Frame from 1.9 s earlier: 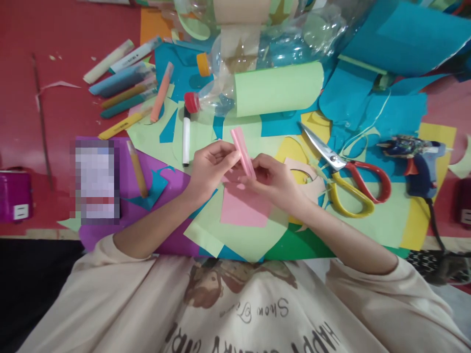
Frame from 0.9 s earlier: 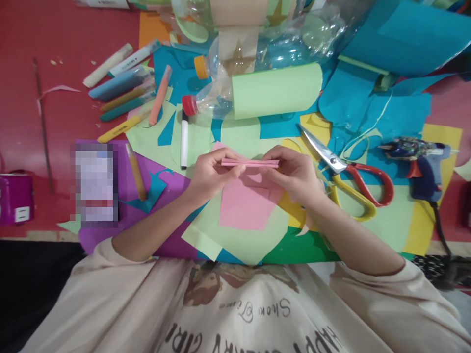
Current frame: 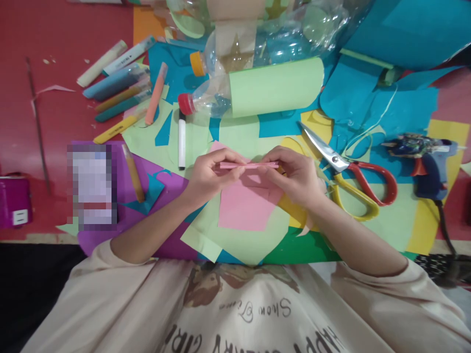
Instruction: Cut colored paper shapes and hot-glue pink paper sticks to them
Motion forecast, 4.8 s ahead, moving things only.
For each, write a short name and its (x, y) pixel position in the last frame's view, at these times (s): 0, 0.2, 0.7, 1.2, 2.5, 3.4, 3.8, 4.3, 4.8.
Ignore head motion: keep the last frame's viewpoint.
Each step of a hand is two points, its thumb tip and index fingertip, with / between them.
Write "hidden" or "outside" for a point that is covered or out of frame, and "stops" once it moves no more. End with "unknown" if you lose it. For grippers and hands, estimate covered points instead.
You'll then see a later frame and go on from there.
left hand: (245, 169)/(246, 168) (246, 170)/(245, 170) (250, 177)/(248, 138) (251, 175)/(246, 137) (249, 173)/(253, 162) (248, 176)/(241, 130) (246, 172)/(235, 124) (246, 172)/(238, 128) (247, 171)/(239, 126)
right hand: (257, 168)/(259, 171) (255, 173)/(255, 170) (255, 173)/(255, 174) (254, 172)/(255, 174) (261, 167)/(266, 146) (259, 169)/(262, 150) (259, 171)/(254, 163) (260, 174)/(254, 167) (260, 167)/(260, 164)

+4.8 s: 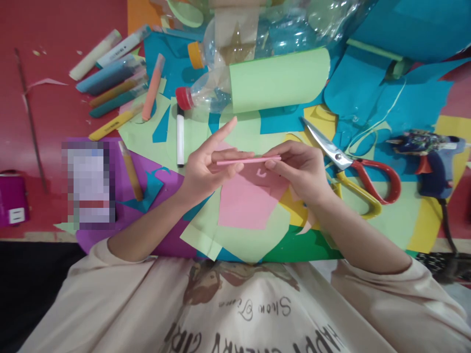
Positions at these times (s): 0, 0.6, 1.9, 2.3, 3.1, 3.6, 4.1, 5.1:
rolled pink paper stick: (249, 161) (246, 165) (244, 164) (243, 165) (231, 145) (230, 148) (229, 140) (229, 140)
small pink paper sheet: (244, 202) (244, 202) (244, 202) (244, 202) (244, 202) (248, 199) (258, 181) (252, 183)
left hand: (247, 169)/(239, 122) (248, 172)/(243, 127) (246, 168)/(253, 162) (245, 169)/(251, 163) (225, 143)/(228, 142) (223, 143)/(230, 143) (247, 170)/(247, 153) (248, 176)/(253, 157)
right hand: (261, 165)/(262, 161) (259, 166)/(256, 161) (262, 167)/(253, 159) (264, 169)/(250, 164) (245, 195)/(248, 181) (250, 188)/(247, 191) (258, 167)/(260, 165) (257, 167)/(253, 165)

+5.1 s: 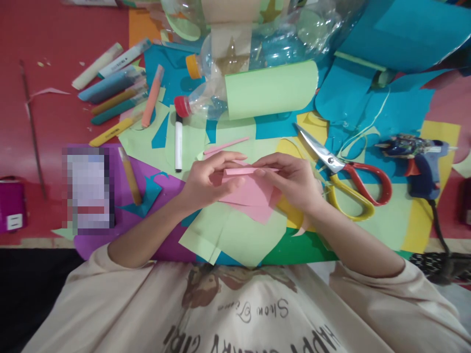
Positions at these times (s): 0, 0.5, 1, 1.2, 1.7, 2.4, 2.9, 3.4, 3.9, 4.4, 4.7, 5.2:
small pink paper sheet: (248, 187) (249, 179) (248, 182) (247, 184) (248, 184) (243, 181) (246, 180) (244, 182) (251, 180) (243, 177) stops
left hand: (244, 180)/(249, 162) (247, 178)/(251, 173) (242, 169)/(246, 168) (242, 169)/(246, 166) (240, 165)/(244, 160) (248, 175)/(250, 169) (236, 162)/(239, 159) (249, 179)/(252, 178) (232, 162)/(233, 160) (243, 171)/(249, 168) stops
right hand: (253, 171)/(249, 170) (252, 175)/(248, 177) (256, 170)/(251, 168) (256, 169)/(253, 169) (261, 164)/(256, 161) (255, 175)/(247, 170) (261, 166)/(258, 165) (248, 177)/(248, 178) (267, 162)/(269, 163) (254, 169)/(252, 168) (253, 172)/(251, 172) (258, 172)/(253, 171)

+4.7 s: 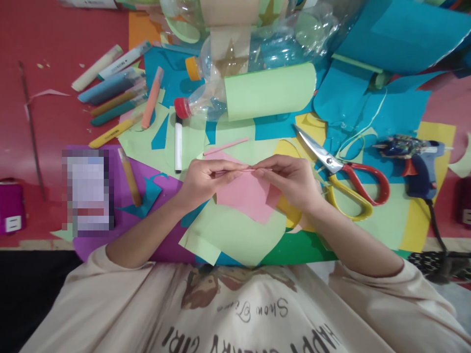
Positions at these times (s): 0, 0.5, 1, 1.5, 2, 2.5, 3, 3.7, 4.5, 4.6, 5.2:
left hand: (243, 174)/(249, 169) (244, 172)/(246, 168) (245, 172)/(248, 167) (243, 170)/(234, 177) (244, 172)/(249, 167) (242, 170)/(239, 173) (238, 162)/(233, 165) (234, 163)/(243, 160) (241, 171)/(248, 166) (241, 169)/(247, 165) (241, 168)/(248, 162)
right hand: (252, 173)/(250, 173) (257, 172)/(253, 172) (258, 170)/(254, 169) (258, 172)/(254, 170) (258, 171)/(255, 170) (258, 171)/(256, 170) (259, 169)/(258, 166) (260, 168)/(259, 165) (257, 170)/(253, 169) (258, 169)/(255, 168) (257, 167)/(256, 163)

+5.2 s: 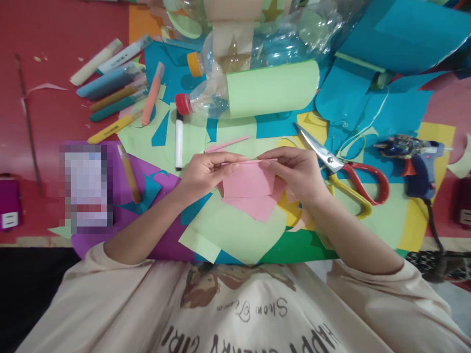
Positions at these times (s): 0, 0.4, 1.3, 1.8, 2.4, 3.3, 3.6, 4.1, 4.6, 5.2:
left hand: (241, 166)/(248, 160) (238, 168)/(247, 162) (243, 169)/(250, 167) (243, 172)/(251, 170) (242, 172)/(250, 170) (244, 172)/(251, 170) (244, 173)/(250, 170) (244, 170)/(250, 169) (244, 171)/(248, 169) (244, 171)/(243, 163)
right hand: (258, 165)/(257, 161) (259, 166)/(259, 162) (255, 170)/(253, 166) (255, 171)/(252, 170) (256, 173)/(251, 172) (252, 171)/(249, 170) (255, 174)/(252, 172) (251, 174)/(250, 166) stops

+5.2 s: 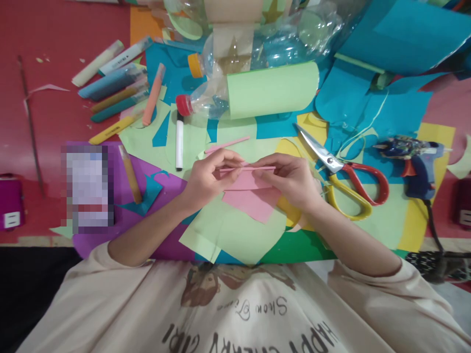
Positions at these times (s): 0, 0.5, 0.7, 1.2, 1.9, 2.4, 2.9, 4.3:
small pink paper sheet: (247, 179) (262, 172) (267, 172) (264, 176) (262, 175) (259, 178) (256, 174) (253, 176)
left hand: (245, 171)/(243, 164) (251, 181)/(256, 182) (255, 187)/(260, 184) (258, 216)/(260, 146) (258, 209)/(264, 150) (258, 216)/(265, 152) (257, 212)/(254, 143) (258, 215)/(256, 143)
right hand: (253, 173)/(251, 169) (256, 164)/(262, 173) (254, 165)/(260, 171) (254, 169)/(252, 174) (247, 175)/(261, 186) (245, 177)/(249, 187) (250, 170)/(262, 193) (246, 180)/(259, 192)

